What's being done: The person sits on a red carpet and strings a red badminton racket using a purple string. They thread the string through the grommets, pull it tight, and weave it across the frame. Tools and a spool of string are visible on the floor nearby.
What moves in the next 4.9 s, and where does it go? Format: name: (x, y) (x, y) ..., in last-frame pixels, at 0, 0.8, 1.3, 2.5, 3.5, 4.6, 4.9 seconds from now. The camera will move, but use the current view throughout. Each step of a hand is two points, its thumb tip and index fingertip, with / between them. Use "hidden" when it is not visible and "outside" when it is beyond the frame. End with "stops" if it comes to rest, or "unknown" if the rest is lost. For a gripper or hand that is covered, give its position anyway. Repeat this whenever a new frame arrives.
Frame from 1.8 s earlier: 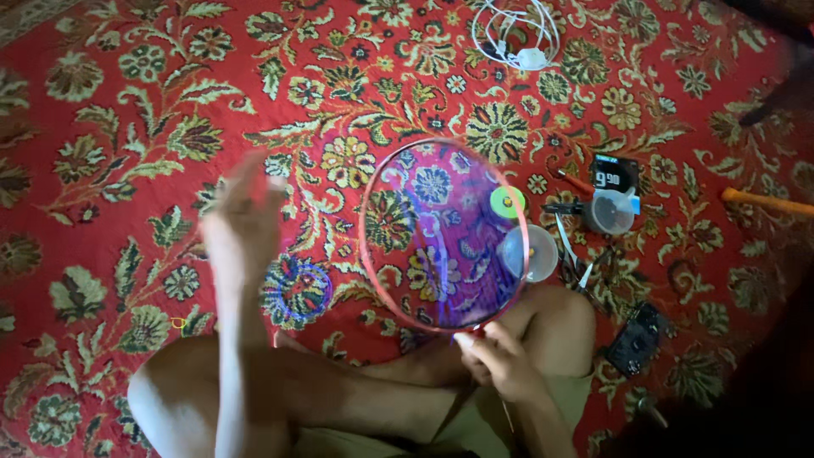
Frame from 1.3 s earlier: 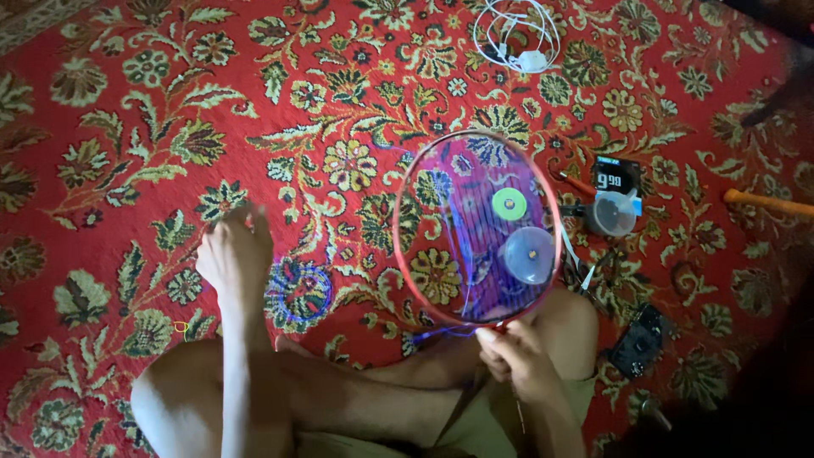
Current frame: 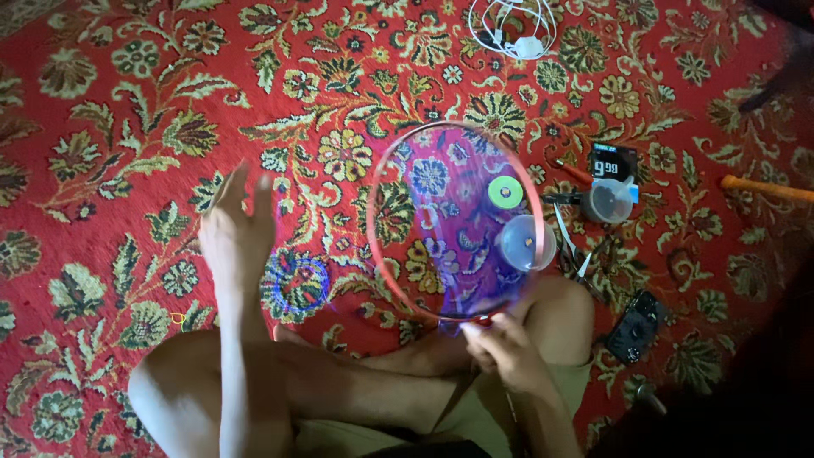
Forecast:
red badminton racket: (455, 221) (428, 235) (447, 228) (422, 230) (506, 180) (456, 228) (439, 234)
purple racket string: (299, 280) (305, 284) (294, 282) (303, 277) (321, 280) (300, 283) (307, 280)
left hand: (268, 183)/(251, 167) (310, 176)/(309, 150) (247, 179)/(227, 163) (276, 189)/(267, 192) (367, 311)/(373, 332) (269, 182)/(262, 173) (348, 175)/(333, 202)
right hand: (468, 328)/(483, 350) (453, 332)/(468, 345) (464, 332)/(484, 357) (446, 332)/(465, 345) (502, 288)/(523, 314) (471, 331)/(497, 342) (462, 330)/(474, 346)

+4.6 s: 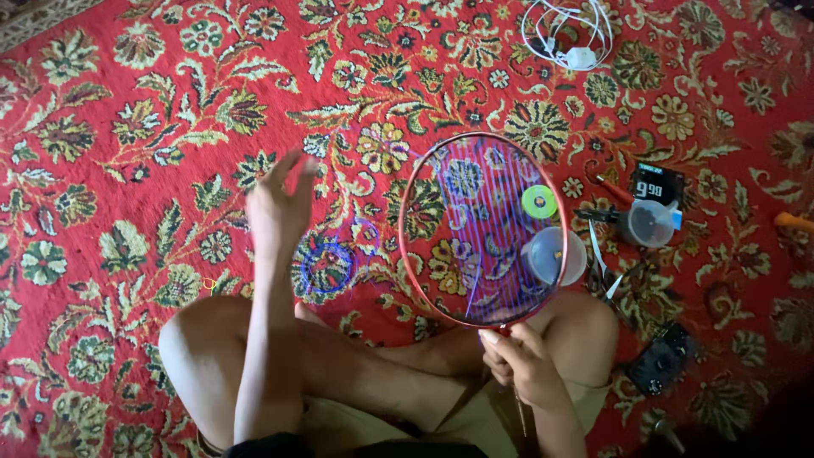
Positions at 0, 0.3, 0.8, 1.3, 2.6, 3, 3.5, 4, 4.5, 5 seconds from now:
red badminton racket: (483, 230) (465, 234) (464, 234) (465, 229) (461, 242) (462, 241) (454, 242) (479, 229) (495, 221) (479, 223)
purple racket string: (326, 265) (333, 262) (330, 260) (329, 261) (325, 267) (327, 266) (295, 256) (325, 253) (350, 260) (350, 264)
left hand: (309, 165)/(302, 156) (385, 165)/(367, 190) (342, 155)/(342, 131) (315, 162)/(304, 196) (363, 181)/(368, 187) (370, 180)/(375, 185) (377, 178)/(383, 159) (413, 221)/(369, 187) (453, 270)/(414, 239) (461, 304)/(446, 265)
right hand: (487, 334)/(513, 350) (478, 332)/(488, 350) (478, 317)/(490, 357) (486, 309)/(469, 324) (480, 328)/(484, 362) (483, 329)/(470, 353) (472, 330)/(463, 358) (492, 321)/(480, 347) (502, 314)/(514, 348) (492, 319)/(493, 352)

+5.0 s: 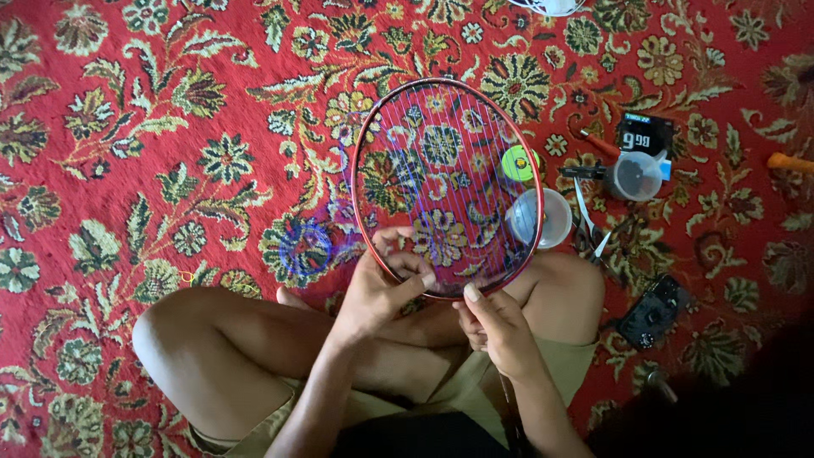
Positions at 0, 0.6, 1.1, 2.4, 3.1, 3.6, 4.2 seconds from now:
red badminton racket: (446, 190) (444, 191) (448, 198) (486, 171) (485, 175) (474, 174) (476, 174)
left hand: (431, 278)/(414, 238) (423, 281)/(408, 241) (438, 293)/(437, 299) (278, 297)/(285, 299) (367, 284)/(371, 275) (419, 292)/(424, 297) (428, 294)/(432, 290)
right hand: (467, 290)/(470, 323) (465, 291)/(468, 324) (468, 290)/(480, 329) (493, 273)/(513, 322) (495, 280)/(503, 328) (489, 285)/(498, 326) (487, 285)/(481, 319)

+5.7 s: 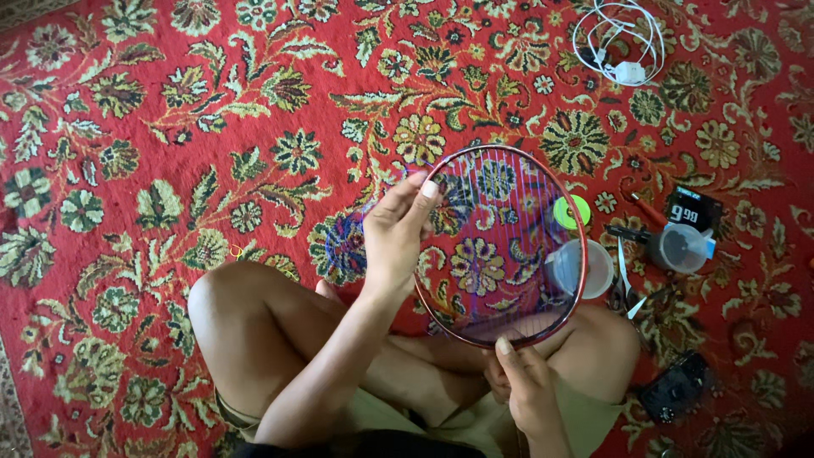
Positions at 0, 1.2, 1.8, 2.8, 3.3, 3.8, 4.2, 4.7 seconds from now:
red badminton racket: (499, 247) (511, 243) (518, 239) (520, 240) (533, 230) (552, 201) (614, 198) (602, 194)
purple racket string: (346, 244) (346, 240) (370, 242) (374, 240) (379, 242) (424, 220) (437, 218) (472, 217)
left hand: (429, 192)/(430, 179) (422, 180)/(439, 180) (477, 304)/(469, 260) (475, 314)/(468, 279) (468, 332)/(460, 334) (454, 293)/(455, 286) (291, 256)/(298, 248) (315, 350)/(334, 305)
right hand: (499, 340)/(520, 382) (509, 337)/(525, 379) (517, 336)/(522, 378) (523, 340)/(503, 371) (535, 328)/(533, 367) (551, 300)/(541, 337) (593, 300)/(573, 335) (581, 300)/(555, 325)

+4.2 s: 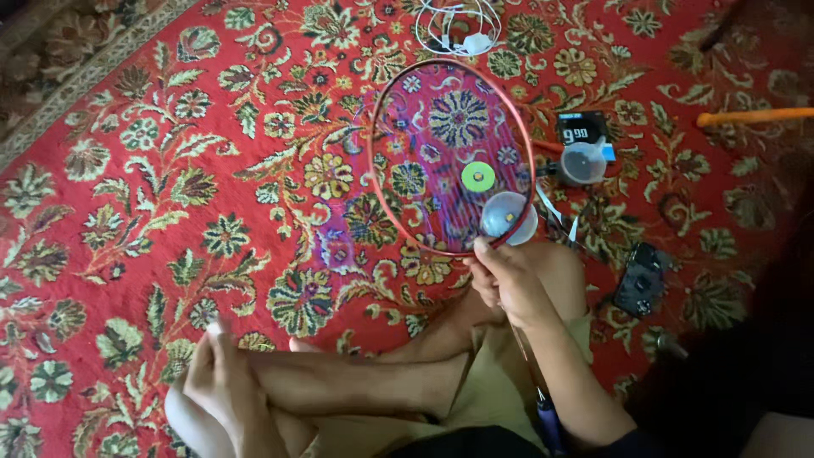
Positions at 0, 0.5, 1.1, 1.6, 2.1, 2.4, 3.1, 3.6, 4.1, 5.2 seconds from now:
red badminton racket: (452, 158) (437, 160) (433, 183) (436, 188) (416, 197) (474, 168) (430, 181) (428, 182) (443, 177) (434, 182)
purple racket string: (338, 237) (347, 224) (344, 225) (338, 218) (355, 223) (361, 215) (360, 213) (344, 211) (349, 215) (350, 222)
left hand: (219, 325)/(226, 316) (261, 391)/(262, 347) (282, 344)/(293, 333) (359, 315)/(364, 315) (392, 305)/(389, 302) (277, 311)/(276, 314) (321, 298)/(312, 286) (297, 305)/(289, 290) (308, 300)/(309, 311) (340, 312)/(347, 305)
right hand: (477, 243)/(479, 278) (466, 248)/(459, 278) (462, 268)/(477, 308) (470, 274)/(465, 306) (455, 280)/(478, 317) (495, 262)/(481, 292) (468, 268)/(457, 297) (461, 272)/(462, 306) (473, 267)/(467, 300) (464, 273)/(457, 307)

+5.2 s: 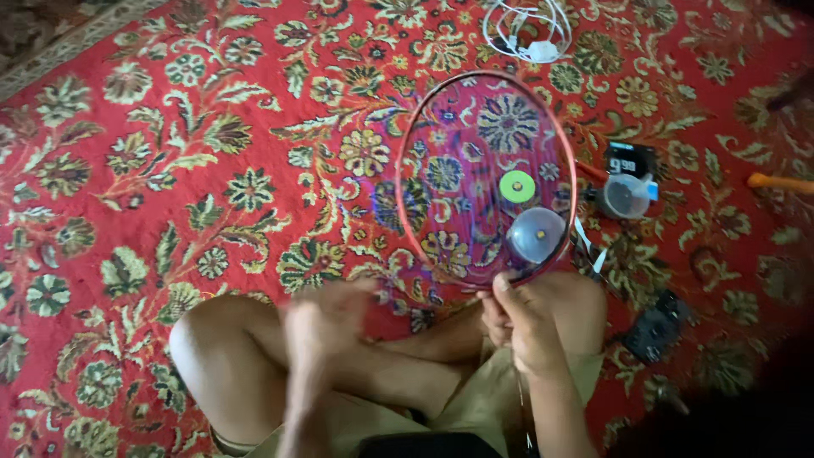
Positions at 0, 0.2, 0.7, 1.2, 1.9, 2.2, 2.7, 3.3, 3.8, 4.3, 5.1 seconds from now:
red badminton racket: (486, 179) (499, 176) (485, 181) (482, 183) (492, 181) (449, 206) (439, 211) (460, 200) (479, 192) (496, 187) (458, 195)
purple racket string: (387, 204) (390, 205) (394, 206) (381, 214) (392, 291) (401, 210) (405, 209) (387, 183) (388, 289) (385, 298) (338, 303)
left hand: (359, 293)/(367, 287) (300, 283)/(301, 287) (308, 280)/(301, 294) (348, 290)/(352, 298) (273, 267)/(275, 277) (409, 306)/(403, 317) (403, 298)/(397, 287) (409, 292)/(402, 281) (323, 280)/(326, 253) (269, 281)/(269, 259) (412, 293)/(403, 283)
right hand: (499, 280)/(482, 313) (509, 276)/(510, 319) (495, 283)/(510, 327) (496, 284)/(506, 325) (503, 280)/(509, 324) (474, 294)/(475, 331) (463, 290)/(464, 322) (480, 285)/(497, 326) (494, 282)/(506, 318) (507, 280)/(519, 316) (477, 286)/(499, 325)

